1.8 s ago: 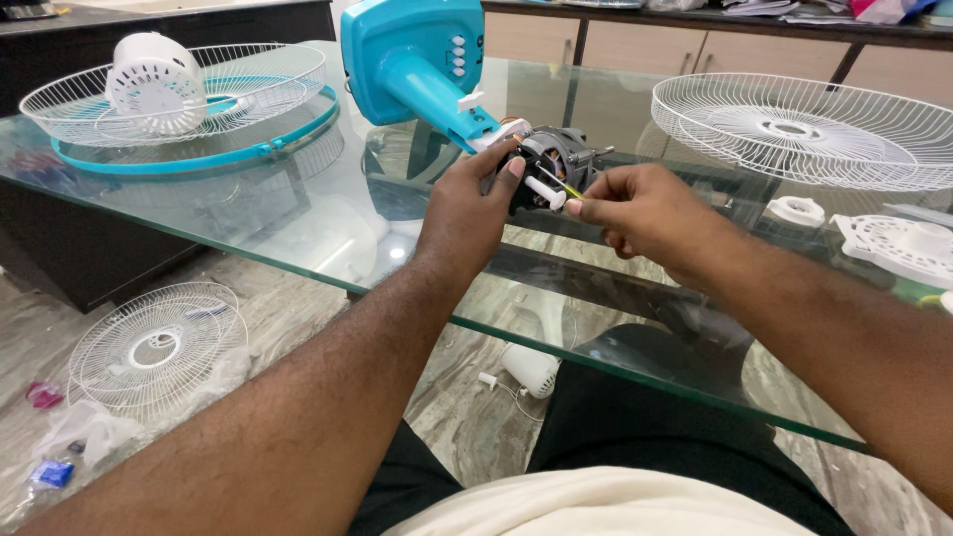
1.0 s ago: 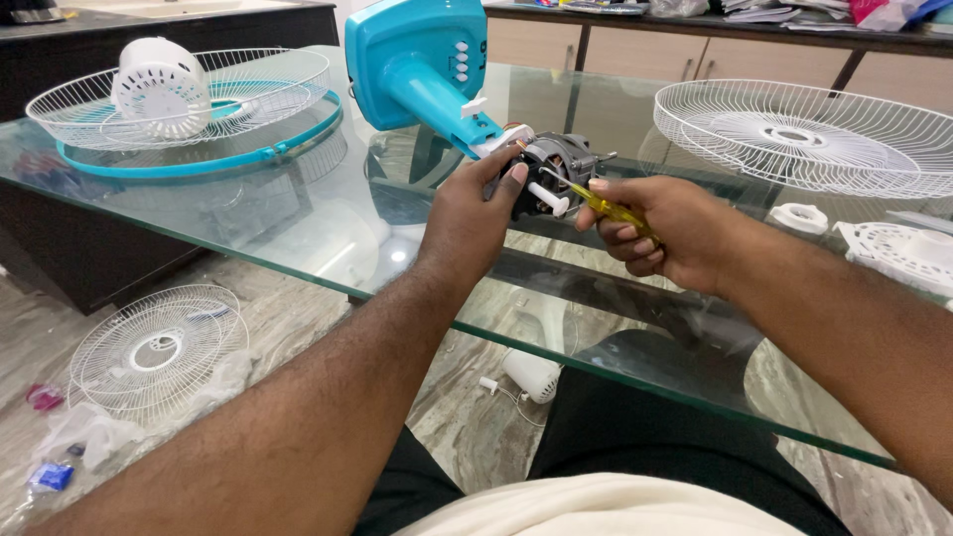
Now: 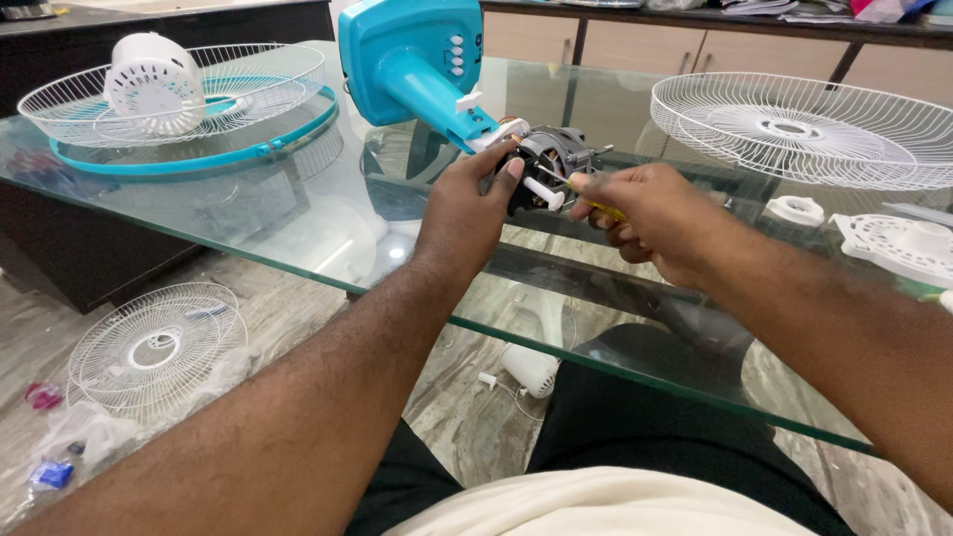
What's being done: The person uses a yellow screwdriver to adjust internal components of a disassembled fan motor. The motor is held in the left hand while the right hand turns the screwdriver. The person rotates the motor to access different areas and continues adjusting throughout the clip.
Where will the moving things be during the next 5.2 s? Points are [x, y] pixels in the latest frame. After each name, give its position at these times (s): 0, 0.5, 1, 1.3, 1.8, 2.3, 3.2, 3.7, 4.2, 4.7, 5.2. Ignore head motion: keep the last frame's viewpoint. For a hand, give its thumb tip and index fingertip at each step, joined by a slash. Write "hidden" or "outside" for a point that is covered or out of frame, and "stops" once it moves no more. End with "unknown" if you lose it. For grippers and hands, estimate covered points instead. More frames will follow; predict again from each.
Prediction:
yellow screwdriver: [591, 201] [576, 186] [578, 182] [574, 186] [588, 193] [575, 193] [578, 192] [578, 184] [588, 191] [584, 192] [574, 186]

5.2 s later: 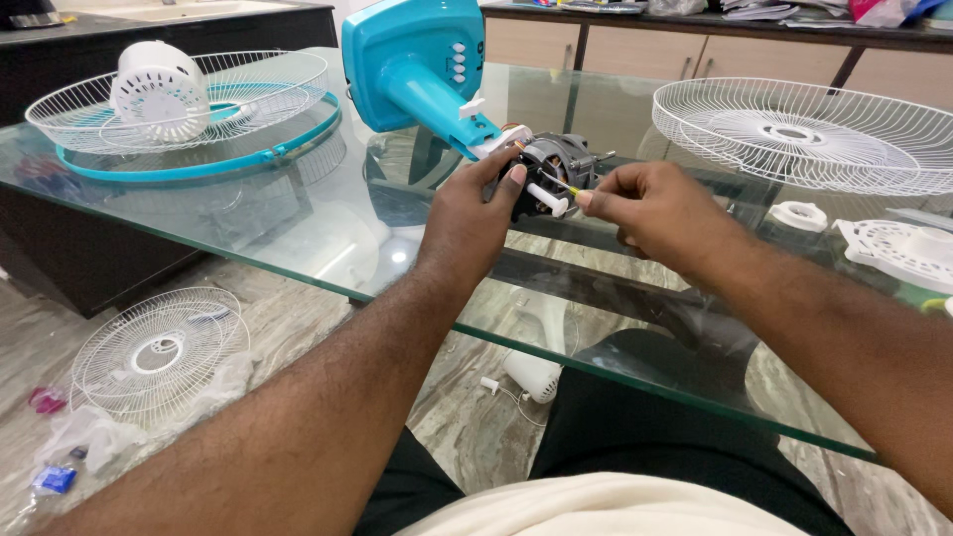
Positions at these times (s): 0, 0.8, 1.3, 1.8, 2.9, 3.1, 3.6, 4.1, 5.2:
yellow screwdriver: [576, 192] [582, 192] [580, 189] [591, 201] [596, 190] [590, 176] [584, 184] [587, 186] [591, 204]
right hand: [585, 203]/[595, 219] [586, 206]/[598, 209] [584, 198]/[596, 212] [591, 190]/[588, 225] [601, 175]/[603, 191] [598, 176]/[606, 171] [591, 187]/[608, 213] [589, 175]/[596, 203] [578, 200]/[570, 210]

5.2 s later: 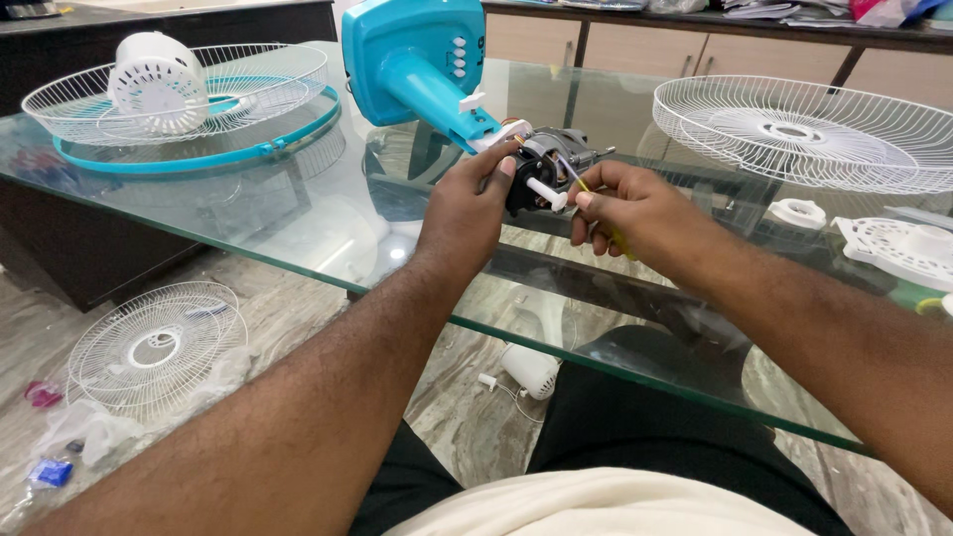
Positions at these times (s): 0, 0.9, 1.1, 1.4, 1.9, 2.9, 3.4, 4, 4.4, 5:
yellow screwdriver: [591, 199] [586, 203] [583, 203] [581, 205] [580, 193] [557, 161] [558, 175] [559, 179] [566, 175] [570, 174]
left hand: [511, 163]/[518, 142] [497, 180]/[485, 183] [502, 188]/[498, 190] [503, 193]/[496, 194] [512, 201]/[484, 191] [509, 181]/[508, 197] [510, 188]/[518, 194] [522, 165]/[506, 168] stops
right hand: [578, 196]/[570, 206] [549, 224]/[566, 230] [551, 223]/[565, 230] [546, 223]/[558, 225] [545, 206]/[559, 197] [523, 185]/[555, 182] [515, 195]/[560, 179] [528, 191]/[555, 179] [532, 190]/[558, 158] [527, 194]/[562, 159]

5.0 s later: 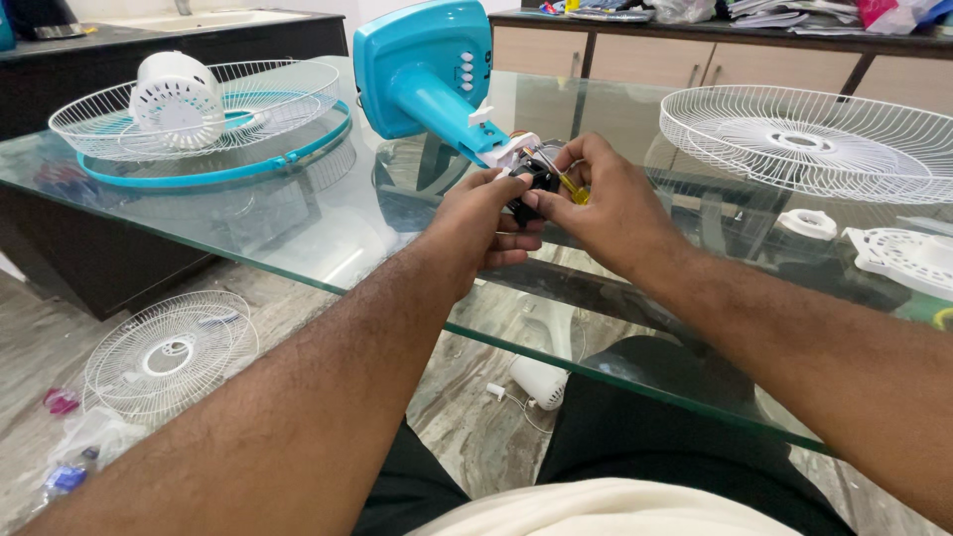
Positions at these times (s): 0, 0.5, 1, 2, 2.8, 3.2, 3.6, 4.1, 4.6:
yellow screwdriver: [567, 182] [626, 186] [597, 218] [585, 205] [580, 202] [593, 209] [577, 194] [576, 194] [583, 200]
right hand: [525, 201]/[560, 166] [608, 176]/[593, 167] [586, 195]/[570, 208] [582, 209]/[577, 213] [577, 206]/[591, 218] [594, 187]/[585, 226] [578, 196]/[591, 218] [576, 201]/[587, 217] [580, 215]/[588, 204]

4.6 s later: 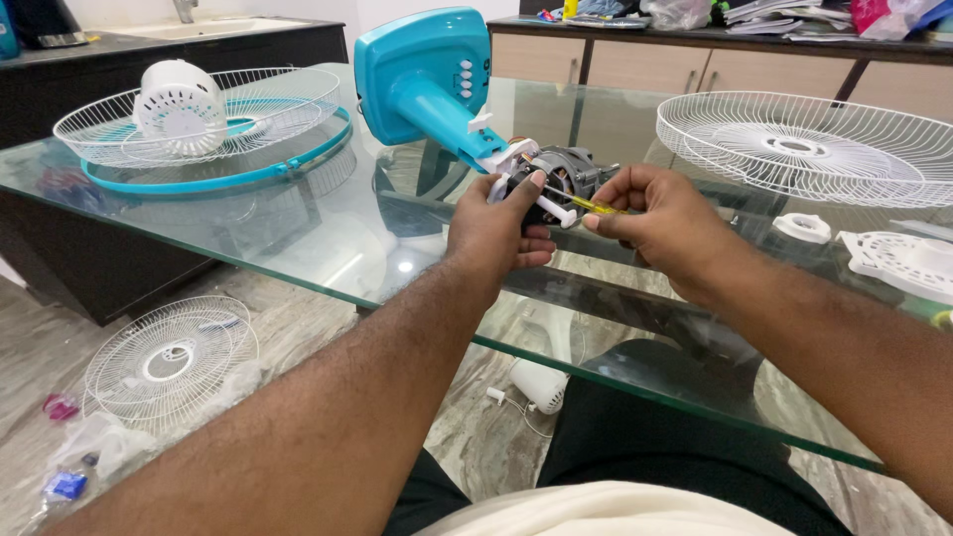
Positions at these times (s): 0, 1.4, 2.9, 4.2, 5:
right hand: [586, 220]/[594, 210] [602, 207]/[607, 209] [604, 195]/[602, 227] [584, 219]/[611, 201] [579, 219]/[607, 213]

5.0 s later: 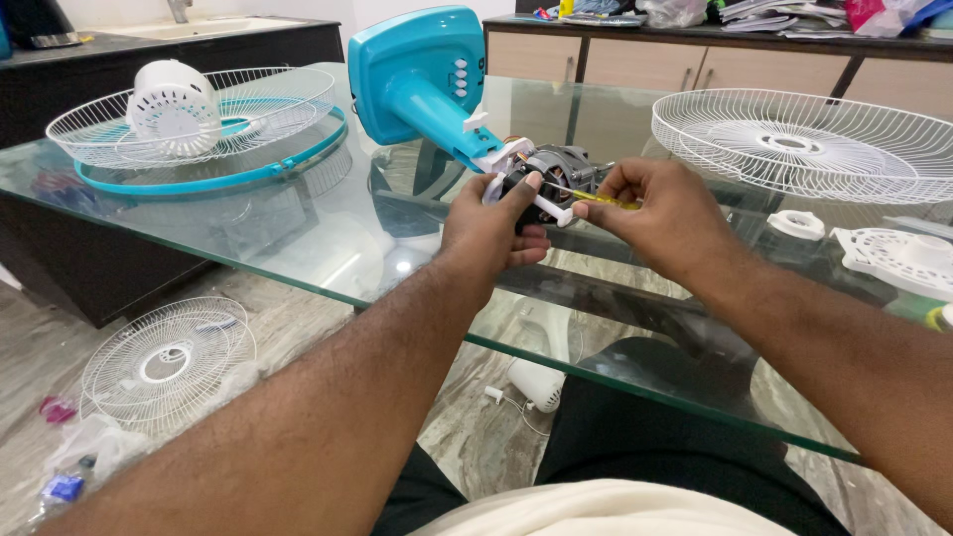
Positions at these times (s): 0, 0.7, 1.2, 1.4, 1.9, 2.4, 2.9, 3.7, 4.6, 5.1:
yellow screwdriver: [593, 197] [584, 202] [595, 196] [582, 193] [589, 198] [583, 203] [584, 206] [582, 209] [577, 198] [615, 211]
left hand: [533, 180]/[505, 179] [518, 224]/[492, 174] [520, 233]/[493, 172] [522, 232]/[495, 168] [519, 231]/[494, 187] [519, 230]/[508, 199] [511, 229]/[506, 188] [518, 225]/[509, 205] [527, 215]/[517, 210] [526, 217]/[518, 214]
right hand: [575, 217]/[603, 212] [585, 191]/[586, 229] [584, 219]/[607, 201] [592, 198]/[610, 219] [579, 221]/[605, 208] [578, 222]/[601, 215] [577, 220]/[594, 213] [576, 223]/[592, 215] [560, 209]/[567, 223] [603, 201]/[587, 220]

